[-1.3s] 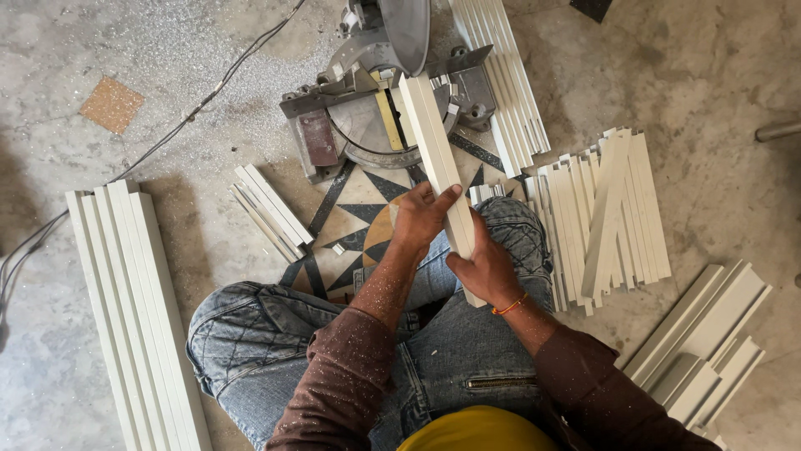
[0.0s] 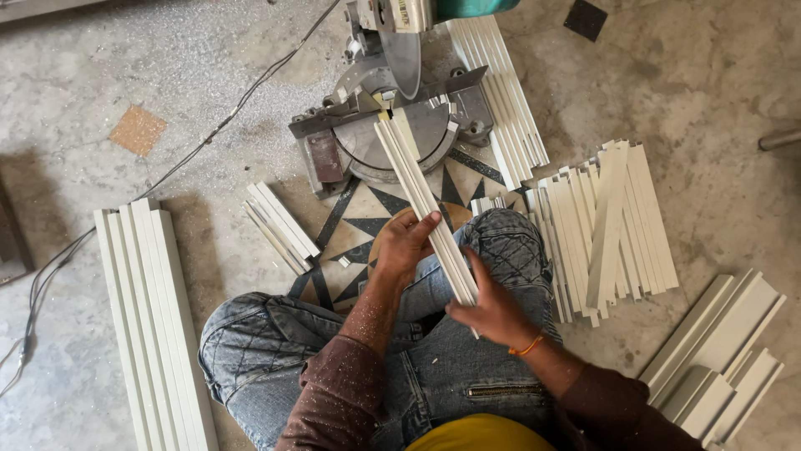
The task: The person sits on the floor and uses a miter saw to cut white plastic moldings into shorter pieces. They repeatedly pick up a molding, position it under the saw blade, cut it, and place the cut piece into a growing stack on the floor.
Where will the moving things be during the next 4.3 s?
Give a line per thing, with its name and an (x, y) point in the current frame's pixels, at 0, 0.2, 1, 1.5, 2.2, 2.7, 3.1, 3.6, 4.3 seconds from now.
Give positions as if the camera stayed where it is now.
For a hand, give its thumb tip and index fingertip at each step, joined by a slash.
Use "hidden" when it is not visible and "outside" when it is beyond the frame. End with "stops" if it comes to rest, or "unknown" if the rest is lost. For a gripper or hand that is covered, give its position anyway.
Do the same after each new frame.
white grooved plastic molding: (428, 220) (433, 222) (438, 211) (439, 210) (438, 210) (436, 205) stops
left hand: (435, 216)/(438, 219) (443, 215)/(443, 219) (453, 210)/(449, 210) (452, 209)/(448, 208) (452, 207)/(446, 206) stops
right hand: (450, 308)/(462, 247) (445, 304)/(463, 247) (452, 288)/(471, 235) (450, 287)/(470, 234) (450, 285)/(468, 231) stops

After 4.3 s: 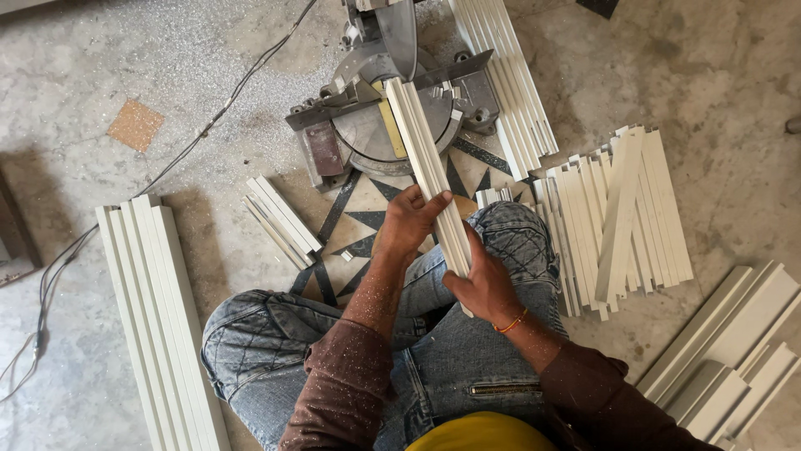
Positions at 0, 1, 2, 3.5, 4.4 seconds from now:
white grooved plastic molding: (432, 195) (442, 201) (441, 197) (441, 193) (502, 244)
left hand: (448, 194)/(443, 192) (456, 198)/(450, 197) (456, 196)/(450, 195) (456, 192)/(449, 190) (497, 231)/(510, 232)
right hand: (448, 275)/(465, 218) (451, 281)/(470, 224) (452, 276)/(470, 219) (453, 271)/(473, 216) (551, 294)/(510, 282)

